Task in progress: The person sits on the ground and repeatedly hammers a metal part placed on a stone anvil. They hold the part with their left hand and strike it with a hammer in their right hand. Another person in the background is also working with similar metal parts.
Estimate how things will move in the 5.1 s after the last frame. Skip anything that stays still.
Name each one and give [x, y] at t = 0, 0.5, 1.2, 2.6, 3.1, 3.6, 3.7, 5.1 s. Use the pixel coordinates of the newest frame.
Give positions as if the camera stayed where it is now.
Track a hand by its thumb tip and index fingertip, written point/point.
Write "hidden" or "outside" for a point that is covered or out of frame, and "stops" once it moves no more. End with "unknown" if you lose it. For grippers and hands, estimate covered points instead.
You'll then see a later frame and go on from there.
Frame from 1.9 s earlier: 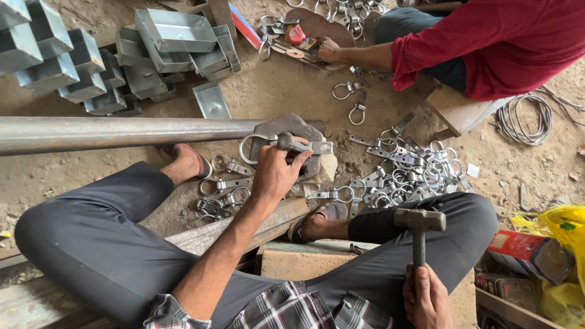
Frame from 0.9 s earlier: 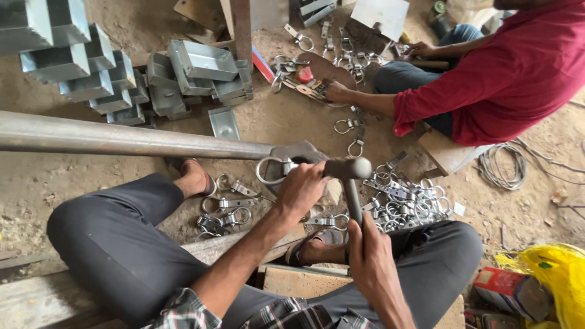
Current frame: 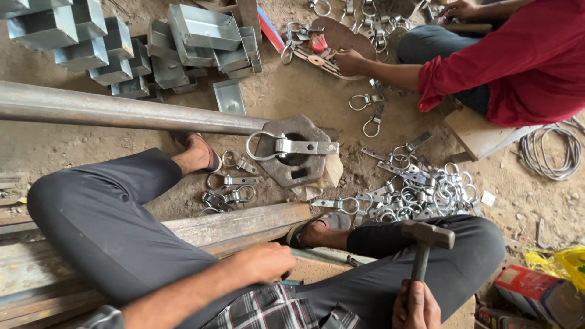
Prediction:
hammer: [423, 249] [399, 226] [323, 151] [350, 136] [348, 158] [351, 172] [356, 178] [506, 115]
metal strap with ring: [290, 146] [288, 153] [288, 160] [286, 166] [290, 166] stops
left hand: [282, 269]/[286, 271] [258, 167]/[263, 162] [257, 191]/[266, 179] [258, 165]/[261, 179] [263, 165]/[266, 180] [262, 162]/[270, 180] [264, 163]/[275, 177] [273, 187]/[271, 184]
right hand: [422, 284]/[405, 283] [396, 263]/[386, 273] [338, 183]/[336, 186] [355, 178]/[346, 193] [338, 188]/[343, 190] [363, 207]/[359, 227] [367, 214]/[363, 235] [474, 186]/[445, 184]

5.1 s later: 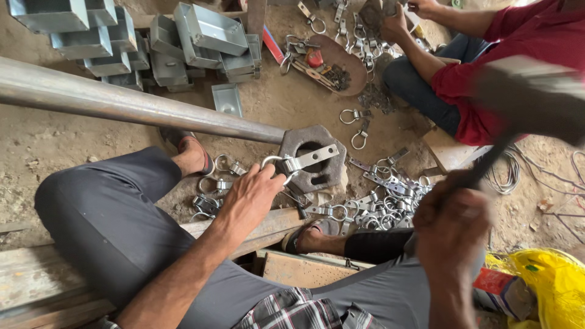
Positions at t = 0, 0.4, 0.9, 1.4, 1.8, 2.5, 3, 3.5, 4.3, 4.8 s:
hammer: [507, 133] [334, 160] [385, 158] [479, 178] [399, 143] [317, 165] [476, 133] [353, 157] [333, 159] [424, 141]
left hand: [278, 186]/[274, 184] [268, 184]/[273, 183] [263, 162]/[266, 177] [261, 163]/[265, 179] [259, 163]/[263, 178] [258, 162]/[262, 177] [277, 189]/[276, 184] [283, 190]/[277, 190] [275, 185]/[277, 187] [261, 160]/[267, 176]
right hand: [478, 190]/[452, 188] [343, 191]/[340, 208] [389, 198]/[375, 217] [416, 199]/[405, 190] [398, 183]/[385, 197] [332, 200]/[331, 209] [457, 197]/[433, 207] [361, 193]/[355, 208] [348, 198]/[350, 195] [420, 196]/[400, 209]

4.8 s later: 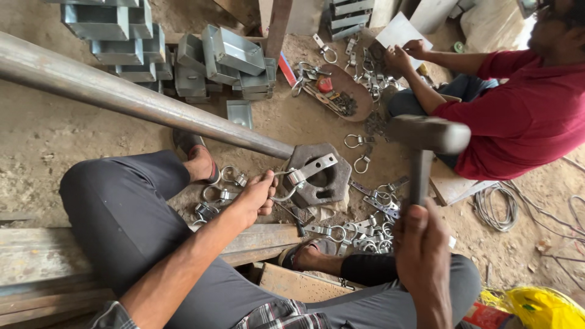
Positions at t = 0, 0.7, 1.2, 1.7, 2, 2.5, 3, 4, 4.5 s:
hammer: [422, 160] [410, 161] [344, 164] [334, 174] [376, 170] [379, 173] [367, 175] [365, 185] [322, 167]
metal strap with ring: [298, 175] [297, 178] [295, 176] [294, 175] [300, 166] [304, 174] [301, 176] [276, 175] [272, 174]
left hand: [270, 169]/[274, 184] [269, 169]/[274, 183] [267, 168]/[273, 181] [265, 166]/[272, 180] [289, 187]/[283, 193] [286, 199]/[283, 199] [288, 205]/[277, 199] [258, 164]/[265, 176] [260, 168]/[263, 181]
right hand: [416, 208]/[398, 221] [401, 204]/[384, 218] [352, 203]/[346, 206] [340, 203]/[334, 202] [383, 206]/[372, 225] [366, 205]/[359, 211] [372, 213]/[363, 230] [347, 216]/[345, 218] [326, 207]/[328, 210]

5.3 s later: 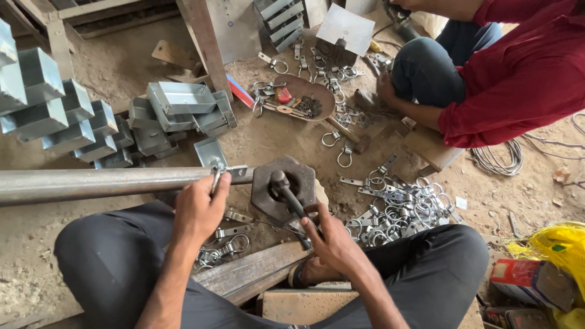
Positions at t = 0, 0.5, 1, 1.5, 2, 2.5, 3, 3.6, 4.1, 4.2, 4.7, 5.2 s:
hammer: [290, 196] [286, 193] [286, 193] [286, 193] [286, 193] [286, 193] [291, 188] [395, 204] [404, 200] [401, 200] [372, 193] [335, 200]
metal strap with ring: [222, 173] [271, 182] [285, 218] [328, 177] hidden hidden hidden hidden hidden hidden hidden hidden
small metal tab with a hole: hidden hidden hidden hidden hidden hidden hidden hidden hidden [308, 185] [267, 192] [255, 188]
left hand: [227, 177]/[220, 198] [276, 193]/[269, 187] [272, 199]/[276, 206] [240, 190]/[247, 169] [258, 201]/[258, 195] [257, 201]/[256, 194] [263, 197]/[261, 194] [277, 180]/[277, 186] [282, 189]/[280, 184] [283, 189]/[275, 182] [263, 196]/[248, 186] [260, 189]/[254, 178]
right hand: [302, 220]/[306, 214] [308, 201]/[316, 174] [283, 233]/[276, 225] [337, 204]/[333, 210] [341, 216]/[339, 225] [339, 140]/[329, 150] [298, 233]/[304, 212] [369, 257]/[382, 228] [373, 250]/[387, 220] [371, 250]/[384, 221] [367, 244]/[363, 223] [347, 244]/[348, 220]

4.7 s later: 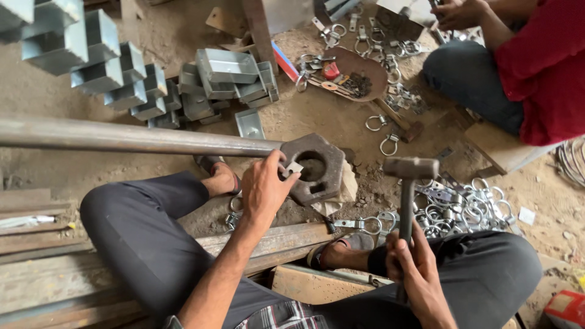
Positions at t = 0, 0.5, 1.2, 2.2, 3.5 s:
hammer: [408, 186] [362, 188] [396, 193] [286, 172] [326, 173]
small metal tab with a hole: [292, 169] [281, 163] [303, 167] [269, 177] [280, 172]
left hand: [296, 175]/[283, 162] [295, 167]/[290, 155] [300, 169]/[299, 159] [243, 171]/[248, 170] [299, 170]/[284, 159]
right hand: [398, 242]/[399, 219] [376, 238]/[383, 213] [392, 240]/[399, 217] [339, 215]/[342, 182] [353, 225]/[358, 192]

